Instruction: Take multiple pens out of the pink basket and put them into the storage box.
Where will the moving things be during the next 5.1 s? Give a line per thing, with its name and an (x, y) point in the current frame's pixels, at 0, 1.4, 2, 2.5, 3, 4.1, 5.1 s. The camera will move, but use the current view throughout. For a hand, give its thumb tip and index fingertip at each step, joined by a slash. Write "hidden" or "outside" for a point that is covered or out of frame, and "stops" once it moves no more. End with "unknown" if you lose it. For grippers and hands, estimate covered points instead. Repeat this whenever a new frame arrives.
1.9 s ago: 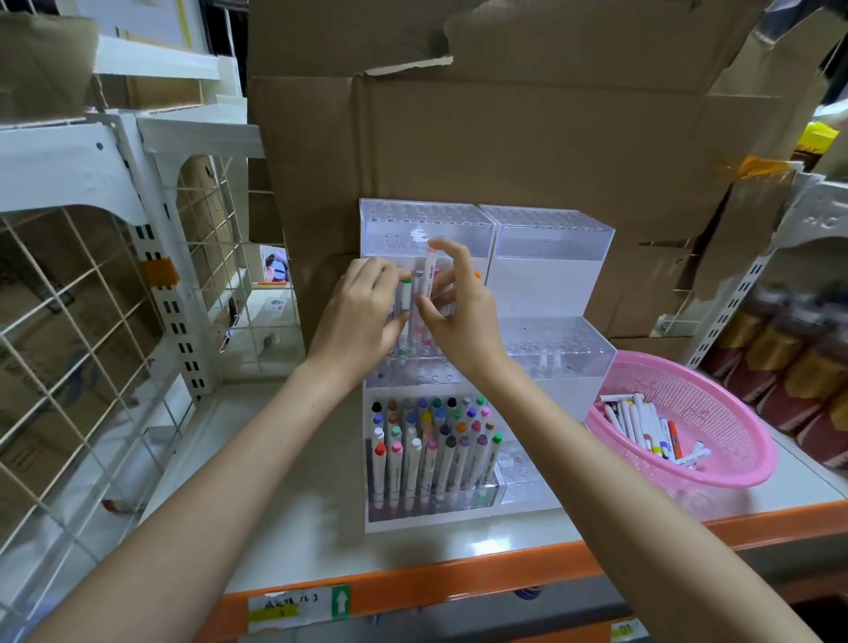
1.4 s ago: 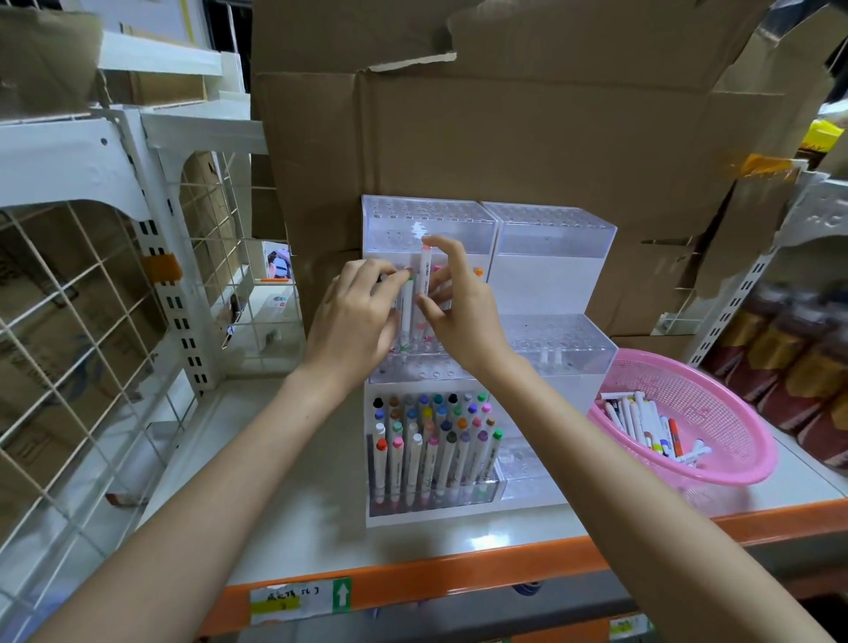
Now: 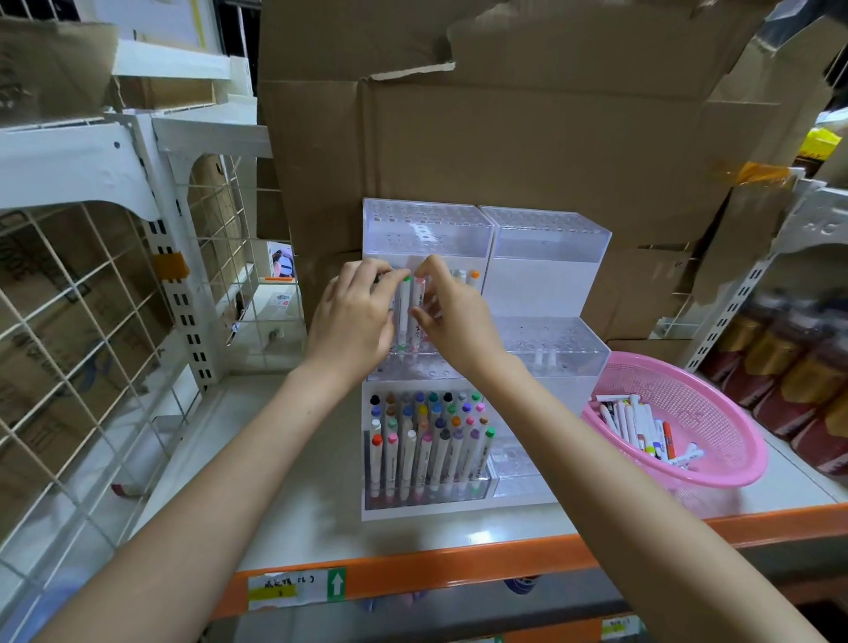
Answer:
white marker with coral end: (416, 313) hidden hidden hidden hidden (473, 311) hidden
white marker with pink cap: hidden hidden hidden (605, 428) (613, 426) (551, 301) (432, 270)
white marker with lavender cap: hidden hidden hidden (671, 433) (667, 426) (579, 302) (452, 269)
left hand: (381, 315)/(397, 271) (645, 417)/(631, 401) (606, 417)/(604, 417) (606, 423)/(610, 424) (615, 422)/(622, 418) (560, 288)/(561, 233) (444, 254)/(439, 215)
right hand: (417, 306)/(420, 277) (686, 425)/(678, 403) (677, 444)/(678, 442) (673, 431)/(689, 427) (669, 430)/(672, 417) (561, 309)/(581, 244) (440, 263)/(455, 213)

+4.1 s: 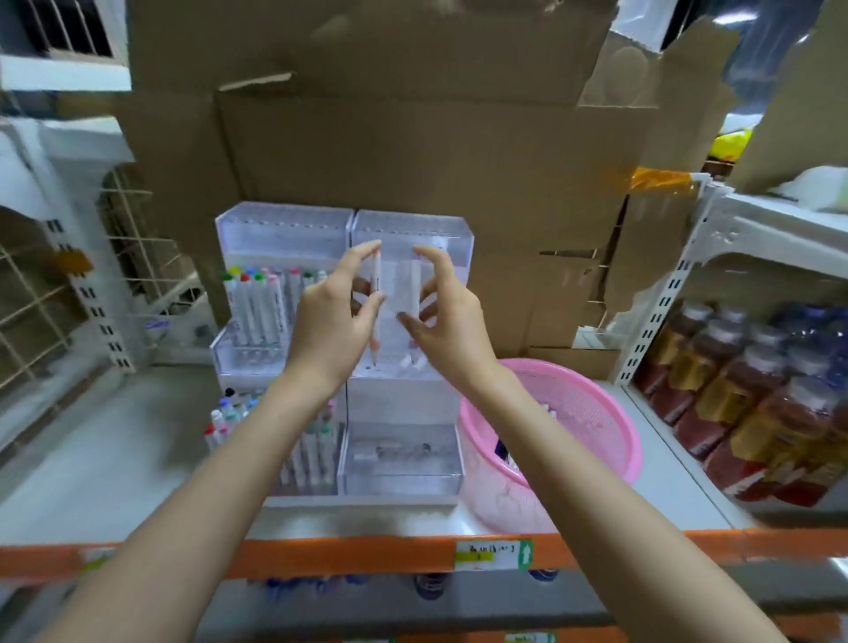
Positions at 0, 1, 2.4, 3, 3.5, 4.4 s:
white marker with pink cap: (375, 302) (287, 271) (302, 310) stops
white marker with lavender cap: (415, 305) (304, 269) (310, 269) (306, 288) (304, 306) (307, 311)
left hand: (383, 289)/(378, 236) (288, 254)/(278, 218) (299, 294)/(290, 284) (270, 300)/(280, 269) stops
right hand: (399, 311)/(413, 247) (297, 264)/(307, 216) (309, 276)/(312, 228) (306, 285)/(312, 245) (306, 306)/(304, 267) (307, 310)/(312, 281)

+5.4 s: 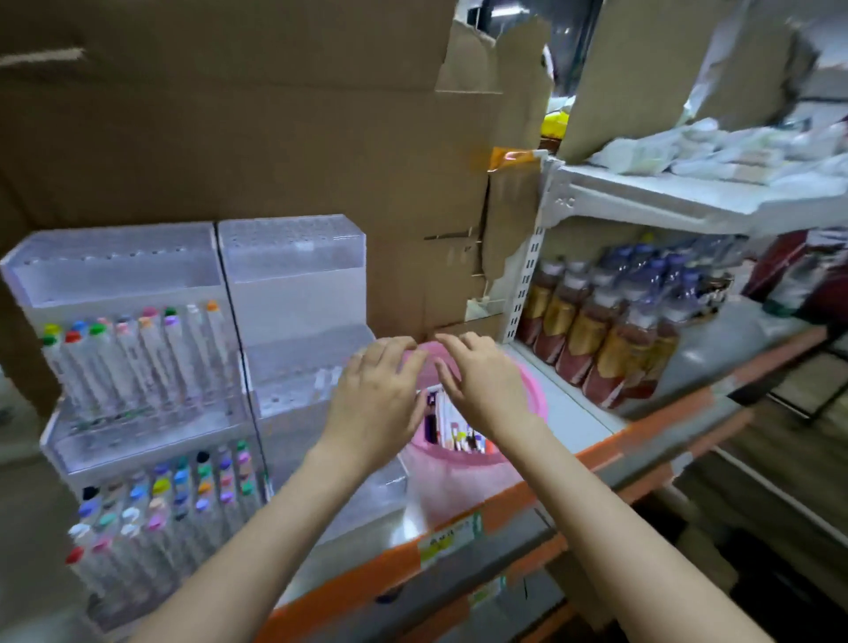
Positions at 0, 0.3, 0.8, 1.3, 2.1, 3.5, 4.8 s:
white marker with peach cap: hidden hidden hidden (437, 416) (439, 391) (147, 313) (179, 330)
white marker with dark purple cap: hidden hidden hidden (474, 409) (474, 384) (202, 301) (201, 301)
left hand: (421, 393)/(417, 364) (477, 419)/(472, 383) (458, 413)/(441, 392) (446, 413)/(439, 419) (448, 389)/(441, 356) (166, 297)/(133, 250) (184, 303)/(170, 276)
right hand: (437, 359)/(437, 337) (491, 400)/(487, 374) (483, 403)/(469, 396) (476, 411)/(473, 406) (474, 392)/(464, 350) (194, 308)/(180, 237) (189, 306)/(188, 240)

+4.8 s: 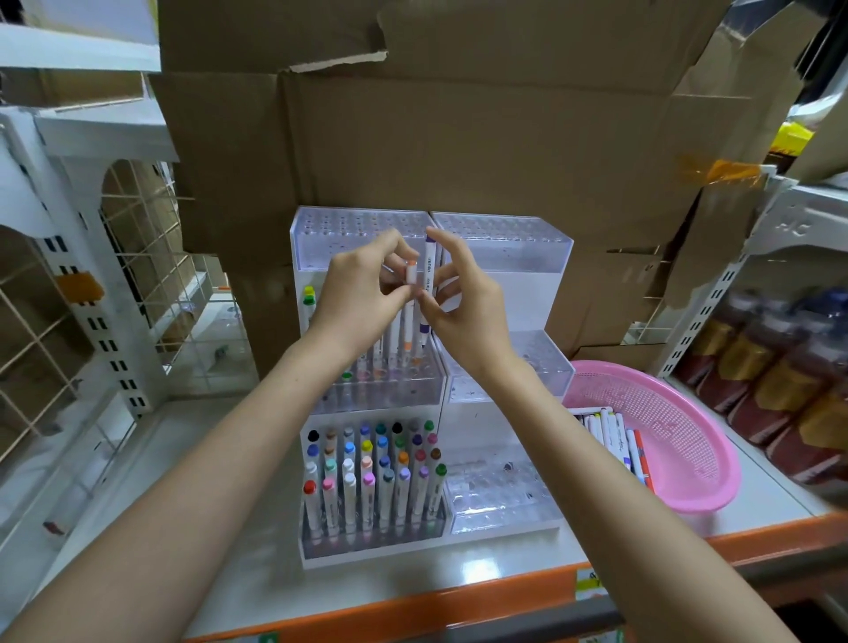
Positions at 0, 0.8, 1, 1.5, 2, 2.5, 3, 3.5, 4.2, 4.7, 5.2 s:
white marker with peach cap: (409, 309) (410, 327) stops
white marker with dark purple cap: (428, 285) (434, 287) (433, 287) (430, 290) (423, 324) (424, 326) (424, 332) (426, 328) stops
left hand: (417, 285)/(414, 259) (415, 298)/(411, 289) (414, 309)/(407, 297) (395, 322)/(401, 296) (387, 325)/(403, 290) (387, 325)/(404, 288) (388, 329)/(402, 290) (468, 333)/(462, 293) (624, 447)/(618, 411) (594, 419)/(587, 405) (591, 429)/(586, 412)
right hand: (416, 288)/(431, 229) (425, 292)/(437, 232) (425, 295)/(436, 234) (424, 295)/(434, 237) (423, 326)/(420, 278) (420, 331)/(421, 290) (424, 315)/(426, 297) (488, 335)/(501, 305) (644, 440)/(636, 413) (624, 427)/(612, 405) (621, 428)/(622, 422)

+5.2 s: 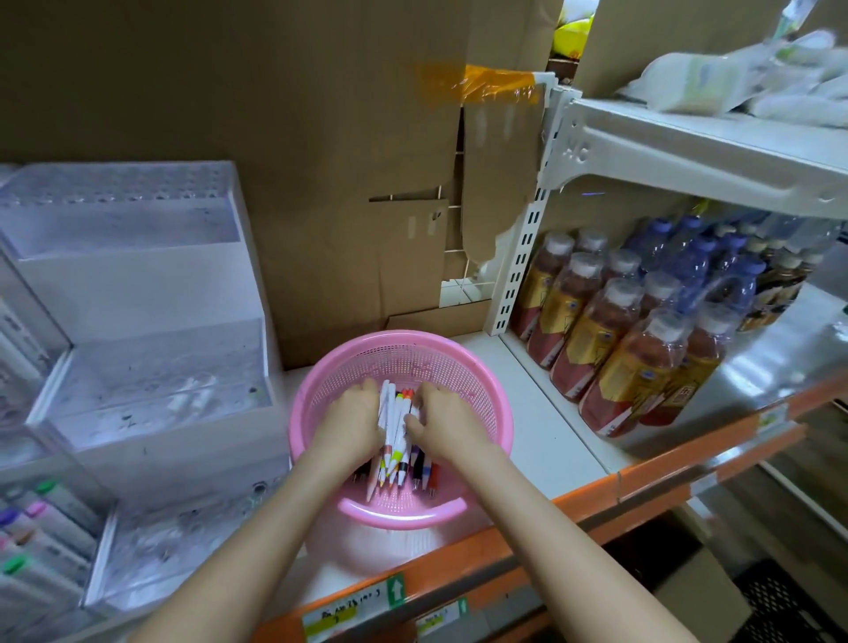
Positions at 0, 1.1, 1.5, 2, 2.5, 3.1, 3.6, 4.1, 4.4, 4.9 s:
white marker with brown cap: (383, 411) (375, 406) (369, 374) (155, 333) outside outside outside outside outside outside
white marker with yellow cap: (415, 422) (425, 409) (413, 378) (209, 325) outside outside outside outside outside outside
left hand: (377, 419)/(376, 398) (382, 413)/(379, 361) (370, 373)/(376, 329) (154, 326)/(130, 253) outside outside outside outside outside outside
right hand: (412, 413)/(420, 403) (425, 424)/(427, 376) (408, 392)/(407, 334) (215, 340)/(191, 246) outside outside outside outside outside outside

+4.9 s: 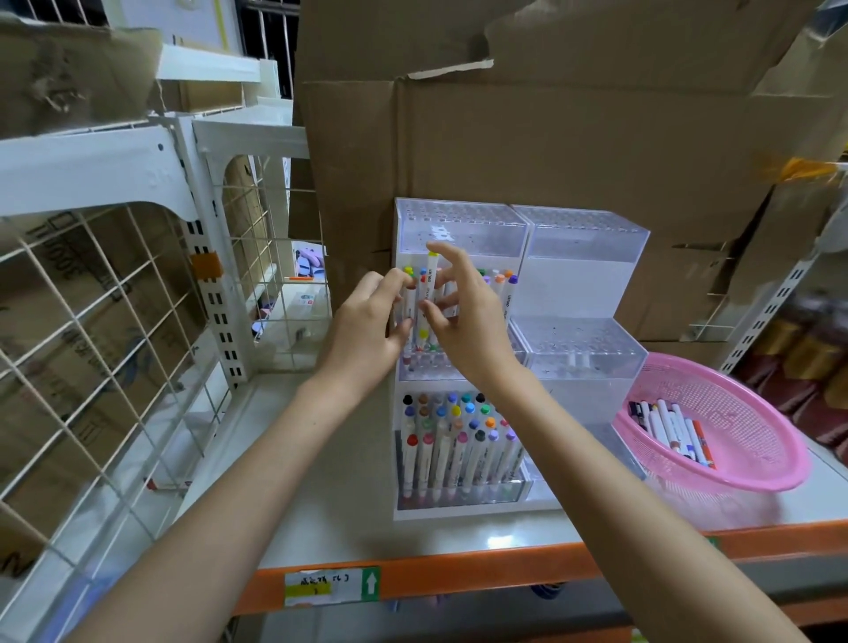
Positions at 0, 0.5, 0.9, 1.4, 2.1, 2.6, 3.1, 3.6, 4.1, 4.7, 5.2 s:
white marker with yellow cap: (429, 296) (427, 296) (427, 296) (424, 319) (424, 323) (437, 324) (450, 324) hidden hidden hidden hidden
white marker with pale end: hidden hidden hidden hidden hidden hidden hidden hidden (658, 424) (656, 422) (704, 376)
white marker with gray end: hidden hidden hidden hidden hidden hidden hidden hidden (684, 428) (699, 422) (721, 375)
left hand: (408, 320)/(411, 287) (400, 328)/(406, 285) (393, 331)/(404, 285) (394, 329)/(408, 282) (396, 326)/(409, 282) (511, 319)/(504, 287) (718, 412)/(701, 397) (678, 431)/(664, 416) (672, 419)/(654, 419) (665, 440)/(653, 425) (714, 385)/(718, 347)
right hand: (426, 302)/(429, 244) (428, 303)/(427, 245) (429, 301)/(428, 246) (423, 319)/(421, 272) (421, 309)/(429, 274) (512, 321)/(520, 274) (699, 407)/(696, 369) (704, 435)/(693, 416) (685, 425)/(692, 424) (693, 432)/(712, 425) (712, 386)/(715, 339)

